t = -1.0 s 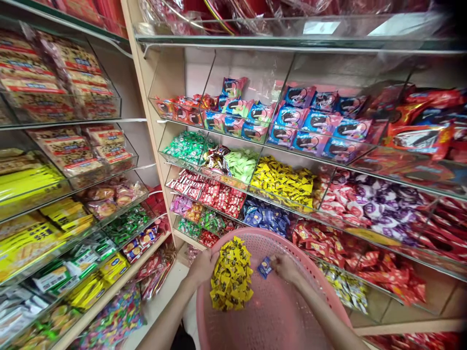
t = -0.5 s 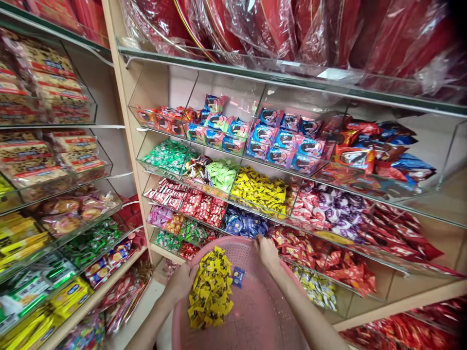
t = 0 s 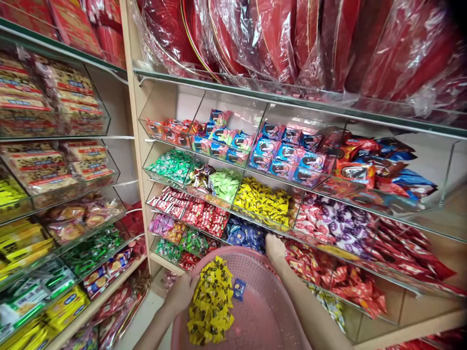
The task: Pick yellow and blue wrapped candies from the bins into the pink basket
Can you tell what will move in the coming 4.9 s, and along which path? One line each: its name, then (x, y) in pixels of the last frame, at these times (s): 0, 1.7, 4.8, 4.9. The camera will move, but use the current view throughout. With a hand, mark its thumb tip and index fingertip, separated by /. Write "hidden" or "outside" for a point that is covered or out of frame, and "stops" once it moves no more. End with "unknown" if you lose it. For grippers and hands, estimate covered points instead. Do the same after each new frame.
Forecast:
pink plastic basket: (239, 316) (241, 321) (239, 338) (239, 336)
right hand: (269, 240)/(267, 241) (257, 232)/(255, 236) unknown

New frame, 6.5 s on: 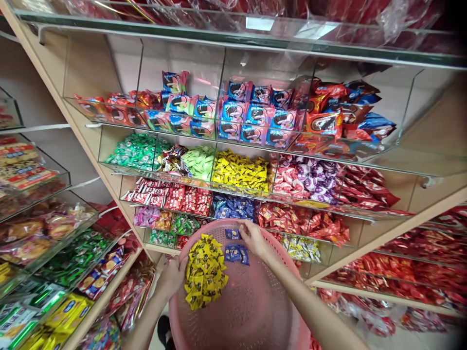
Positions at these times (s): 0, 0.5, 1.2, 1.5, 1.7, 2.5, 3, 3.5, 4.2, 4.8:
pink plastic basket: (238, 297) (238, 299) (236, 296) (233, 290) (233, 289) (237, 295) (236, 295) (235, 292) (231, 265) (235, 279)
blue wrapped candy: (233, 233) (235, 269) stops
blue wrapped candy: hidden hidden hidden hidden hidden (242, 224) (228, 246) (229, 250) hidden hidden
right hand: (242, 228)/(236, 223) (241, 261)/(240, 257) (248, 222)/(245, 219) (241, 215)/(244, 213) (242, 216)/(245, 213) (243, 222)/(244, 228) (233, 244)/(234, 254) (243, 214)/(243, 213) (247, 207)/(245, 206) (249, 225)/(246, 223)

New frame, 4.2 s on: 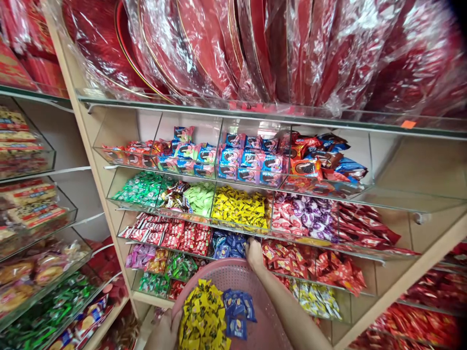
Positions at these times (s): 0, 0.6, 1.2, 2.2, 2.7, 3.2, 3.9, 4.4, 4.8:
pink plastic basket: (233, 321) (239, 343) (239, 347) outside outside outside outside outside outside
blue wrapped candy: hidden (248, 264) (247, 293) hidden hidden hidden hidden hidden hidden
blue wrapped candy: hidden hidden hidden (242, 242) (247, 269) (252, 301) hidden hidden hidden
blue wrapped candy: hidden hidden hidden hidden hidden hidden hidden (246, 284) (246, 317)
right hand: (249, 244)/(247, 243) (251, 266)/(249, 264) (245, 276)/(246, 284) (240, 243)/(244, 237) unknown

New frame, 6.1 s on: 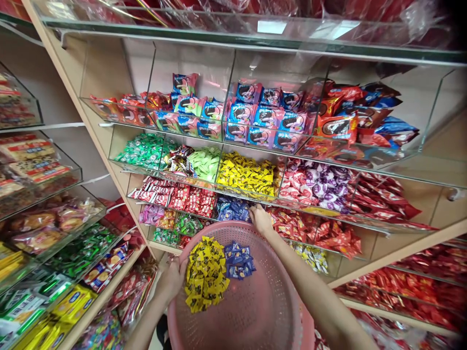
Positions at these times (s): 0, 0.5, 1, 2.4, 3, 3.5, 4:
blue wrapped candy: (248, 210) (234, 240) (231, 250) hidden hidden hidden hidden
blue wrapped candy: hidden hidden hidden (244, 240) (244, 250) (243, 253) hidden
right hand: (250, 211)/(248, 212) (241, 236)/(242, 245) (238, 225)/(240, 233) (247, 240)/(252, 246) (247, 246)/(250, 253) (246, 220)/(246, 222) unknown

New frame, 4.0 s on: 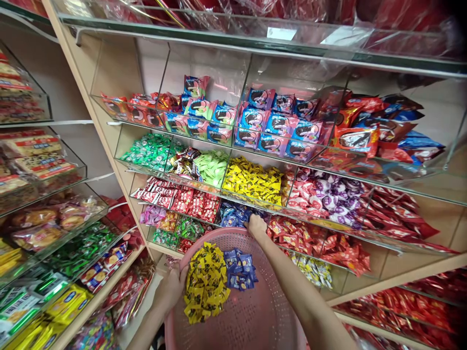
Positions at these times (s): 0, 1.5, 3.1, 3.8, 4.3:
pink plastic basket: (236, 303) (235, 304) (237, 307) (233, 295) (233, 294)

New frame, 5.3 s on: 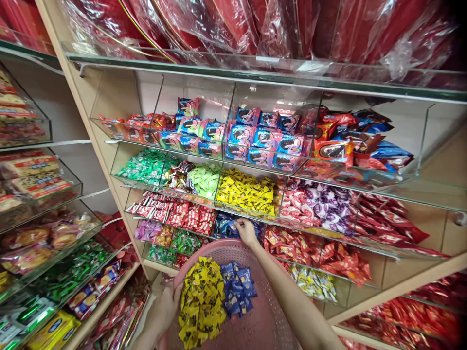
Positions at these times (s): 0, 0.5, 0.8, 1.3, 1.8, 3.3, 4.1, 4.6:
pink plastic basket: (231, 311) (235, 319) (232, 316) (232, 300) (233, 313) (232, 314) (235, 329) (234, 326)
blue wrapped candy: (233, 226) (238, 268) hidden hidden hidden hidden hidden hidden
right hand: (236, 222)/(235, 224) (242, 263)/(242, 260) (248, 241)/(247, 241) (254, 227)/(250, 228) (254, 237)/(253, 240) (253, 231)/(247, 221) (250, 262)/(247, 263) unknown

